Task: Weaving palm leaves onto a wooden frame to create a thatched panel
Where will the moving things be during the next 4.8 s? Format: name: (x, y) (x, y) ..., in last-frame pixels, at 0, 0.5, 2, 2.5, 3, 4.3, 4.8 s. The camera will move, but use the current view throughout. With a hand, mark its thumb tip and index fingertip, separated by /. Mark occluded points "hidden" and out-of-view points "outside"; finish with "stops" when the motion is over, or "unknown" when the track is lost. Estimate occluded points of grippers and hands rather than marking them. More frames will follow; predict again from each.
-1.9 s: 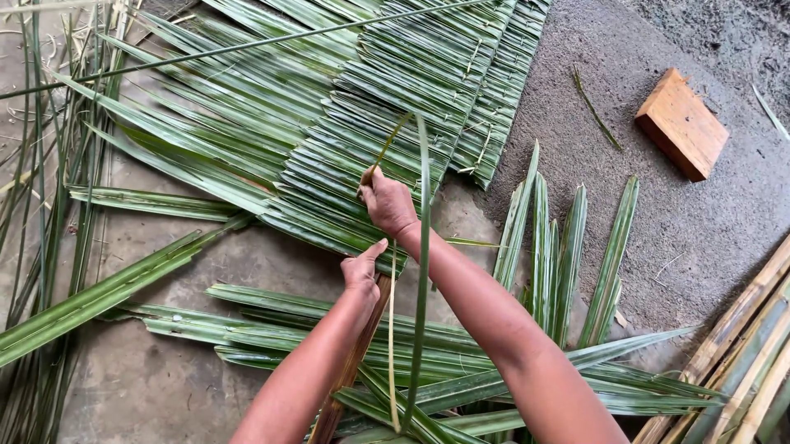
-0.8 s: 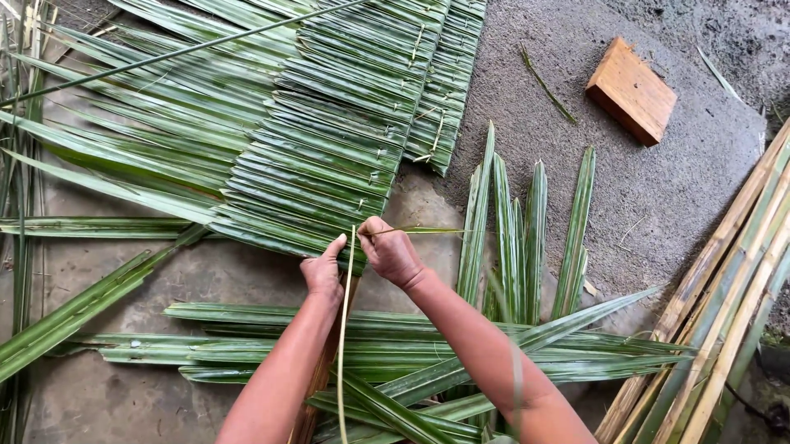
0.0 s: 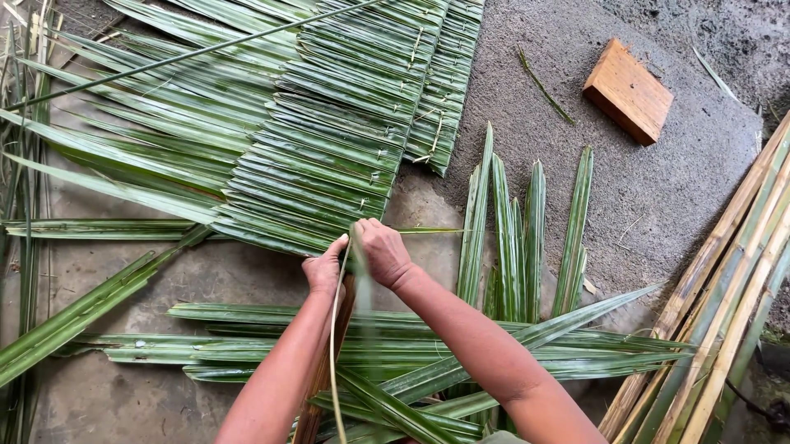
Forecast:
thatched palm panel on a wooden slat: (327, 130) (329, 122) (328, 128) (331, 127) (329, 129) (327, 100) (324, 101)
long thin stitching strip: (334, 376) (458, 341) (266, 339) (261, 360) (265, 362) (339, 275) (423, 234)
left hand: (351, 230)/(336, 235) (346, 223)/(329, 234) (337, 223)/(324, 234) (341, 221)/(325, 228) (342, 226)/(323, 229) (342, 231)/(333, 241) (326, 221)/(317, 237)
right hand: (352, 238)/(356, 238) (369, 228)/(370, 217) (339, 240)/(341, 245) (334, 236)/(338, 246) (337, 241)/(334, 245) (524, 326)/(537, 362) (387, 105)/(387, 89)

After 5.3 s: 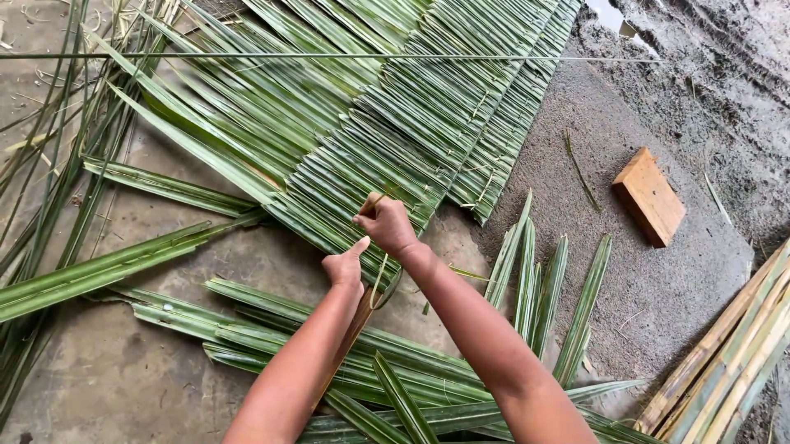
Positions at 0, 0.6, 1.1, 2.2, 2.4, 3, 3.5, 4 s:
thatched palm panel on a wooden slat: (395, 130) (396, 140) (396, 150) (401, 151) (404, 151) (415, 157) (433, 151) (432, 149)
long thin stitching strip: (393, 284) (409, 269) (413, 212) (294, 246) (370, 182) (465, 157) (395, 156) (397, 155)
left hand: (372, 236)/(352, 246) (370, 236)/(354, 242) (383, 248)/(364, 257) (371, 248)/(350, 247) (373, 255)/(352, 249) (381, 248)/(357, 272) (317, 312)/(343, 300) (367, 267)/(381, 287)
right hand: (355, 220)/(358, 214) (349, 227)/(355, 224) (384, 276)/(388, 261) (353, 352)/(349, 343) (349, 357)/(349, 327) (356, 296)/(376, 282) (340, 296)/(341, 326) (344, 354)/(355, 321)

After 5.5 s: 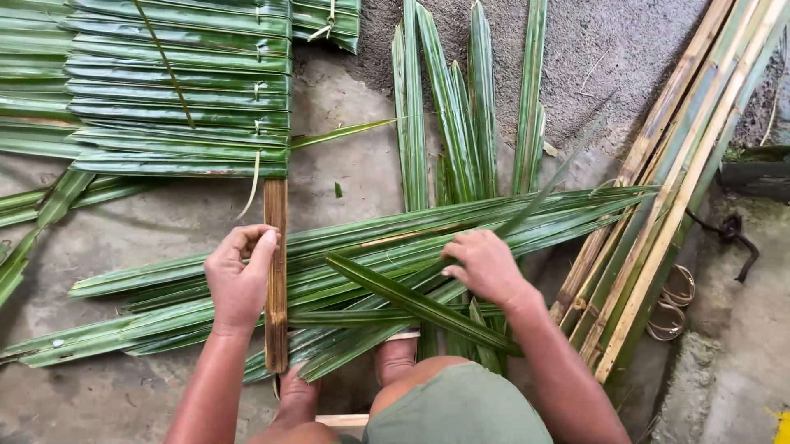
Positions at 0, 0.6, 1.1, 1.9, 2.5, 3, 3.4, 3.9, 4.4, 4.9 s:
broad dark green palm leaf: (475, 253) (447, 279) (581, 320) (429, 327) (405, 316) (328, 306) (338, 308) (328, 257) (356, 255) (457, 268)
ribbed green palm leaf: (358, 321) (358, 321) (358, 321) (358, 321) (358, 321) (358, 321) (358, 321) (370, 342) (395, 334) (430, 336)
narrow light green palm leaf: hidden hidden hidden hidden hidden (372, 346) (372, 346) (383, 348) (384, 345) (419, 340)
glossy folded green palm leaf: (420, 305) (420, 305) (420, 305) (420, 305) (420, 305) (420, 305) (420, 305) (420, 305) (419, 318) (441, 335)
left hand: (269, 233)/(272, 230) (325, 250)/(335, 239) (342, 271)/(357, 260) (334, 299)/(346, 283) (303, 253)/(314, 249) (280, 243)/(286, 242) (296, 241)/(299, 239) (275, 222)/(291, 221) (291, 215)/(305, 213) (275, 219)/(291, 216)
right hand: (444, 271)/(446, 257) (386, 319)/(382, 300) (479, 330)/(491, 313) (415, 329)/(419, 332) (463, 199)/(459, 189) (350, 234)/(342, 221) (352, 245)/(348, 228) (404, 333)/(394, 331) (421, 341)/(419, 300) (444, 358)/(450, 336)

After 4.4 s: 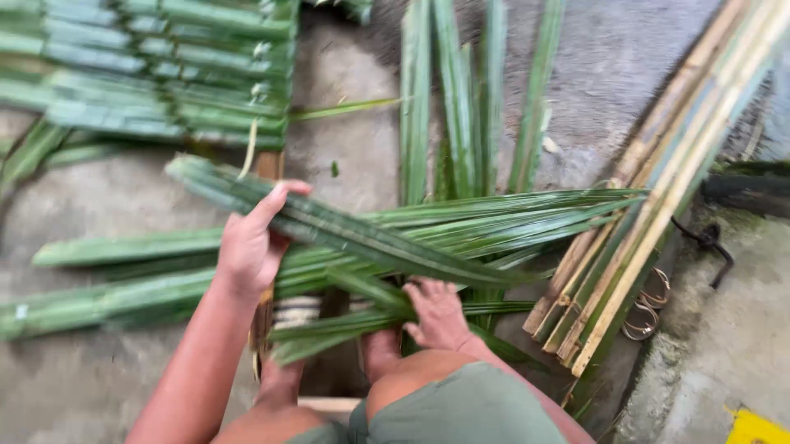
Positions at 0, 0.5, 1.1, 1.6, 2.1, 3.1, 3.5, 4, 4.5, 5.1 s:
broad dark green palm leaf: (358, 234) (427, 249) (530, 292) (419, 299) (383, 287) (392, 293) (387, 291) (390, 296) (382, 290) (376, 282)
ribbed green palm leaf: (383, 321) (415, 323) (521, 214) (468, 224) (468, 224) (486, 203) (483, 179) (500, 197) (412, 278) (393, 279)
narrow light green palm leaf: (370, 331) (413, 330) (529, 223) (469, 202) stops
glossy folded green palm leaf: (407, 306) (448, 330) (524, 224) (470, 269) (470, 269) (432, 224) (387, 209) stops
left hand: (284, 191)/(299, 190) (265, 195)/(283, 193) (292, 210)/(309, 212) (329, 215)/(339, 220) (330, 239)/(338, 230) (330, 238)/(334, 238) (328, 239)/(334, 241) (338, 237)/(342, 240) (361, 241)/(355, 235) (362, 239)/(356, 244)
right hand: (407, 329)/(408, 287) (431, 346)/(438, 325) (494, 233)/(523, 204) (472, 356)/(468, 337) (426, 314)/(425, 313) (453, 187)/(442, 184) (450, 181)/(452, 170) (488, 184)/(490, 182) (408, 271)/(407, 264) (395, 277)/(396, 280)

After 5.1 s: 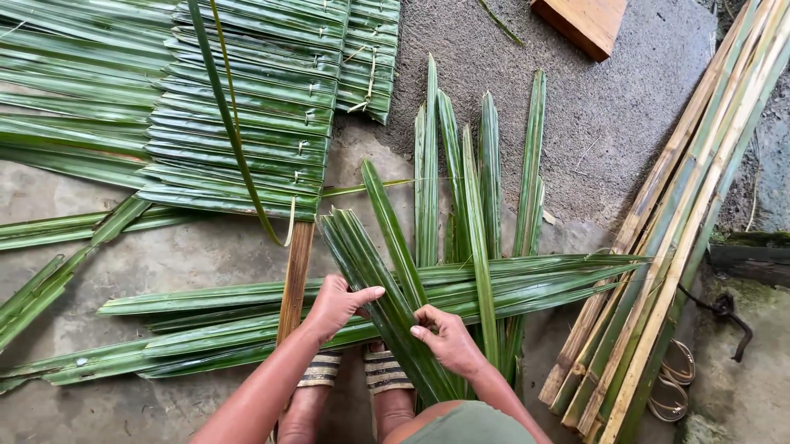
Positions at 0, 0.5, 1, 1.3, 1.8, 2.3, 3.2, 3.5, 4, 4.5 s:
broad dark green palm leaf: (395, 333) (400, 332) (377, 317) (364, 263) (363, 254) (360, 254) (368, 259) (370, 256) (373, 248) (370, 243)
ribbed green palm leaf: (413, 323) (415, 322) (374, 313) (362, 257) (358, 248) (357, 248) (366, 255) (367, 252) (364, 245) (364, 239)
left hand: (384, 291)/(378, 295) (393, 297)/(392, 295) (278, 284)/(271, 289) (254, 237)/(249, 243) (247, 227)/(242, 232) (250, 228)/(246, 239) (309, 234)/(297, 250) (312, 231)/(302, 247) (318, 228)/(308, 245) (312, 231)/(302, 254)
right hand: (413, 329)/(415, 331) (417, 337)/(416, 325) (355, 316)/(362, 311) (329, 253)/(333, 245) (323, 241)/(329, 235) (318, 242)/(323, 233) (323, 247)/(326, 238) (329, 242)/(334, 233) (338, 234)/(341, 216) (345, 255)/(350, 237)

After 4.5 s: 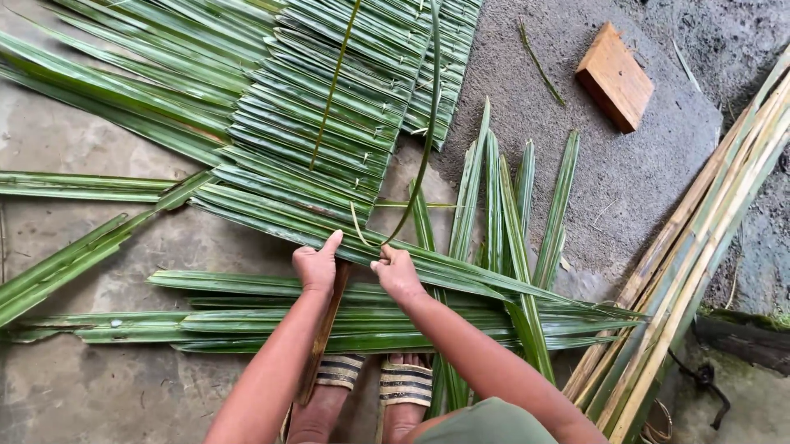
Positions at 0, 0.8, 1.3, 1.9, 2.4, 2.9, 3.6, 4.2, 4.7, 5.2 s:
thatched palm panel on a wooden slat: (333, 99) (333, 99) (333, 99) (344, 103) (344, 109) (348, 104) stops
long thin stitching strip: (436, 86) (436, 86) (436, 86) (436, 86) (436, 86) (457, 84) (471, 86) (415, 102) (407, 110) (431, 102)
broad dark green palm leaf: (395, 259) (355, 252) (340, 246) (339, 244) (337, 247) (342, 247) (340, 246) (338, 247) (338, 240) (342, 237)
ribbed green palm leaf: (401, 254) (361, 247) (346, 240) (344, 238) (342, 241) (347, 241) (346, 240) (344, 241) (344, 235) (348, 232)
left hand: (344, 238)/(328, 258) (347, 227)/(335, 238) (325, 231)/(351, 247) (198, 196)/(169, 194) (355, 222)/(332, 226) (348, 224)/(333, 234) (343, 229)/(329, 239) (338, 225)/(327, 236) (350, 223)/(335, 237) (337, 218)/(320, 247)
right hand: (369, 266)/(375, 249) (346, 235)/(357, 240) (335, 231)/(341, 230) (348, 233)/(353, 231) (350, 237)/(355, 235) (374, 229)/(378, 227) (376, 231)/(377, 234) (352, 269)/(345, 277) (354, 259)/(346, 267) (361, 253)/(355, 267)

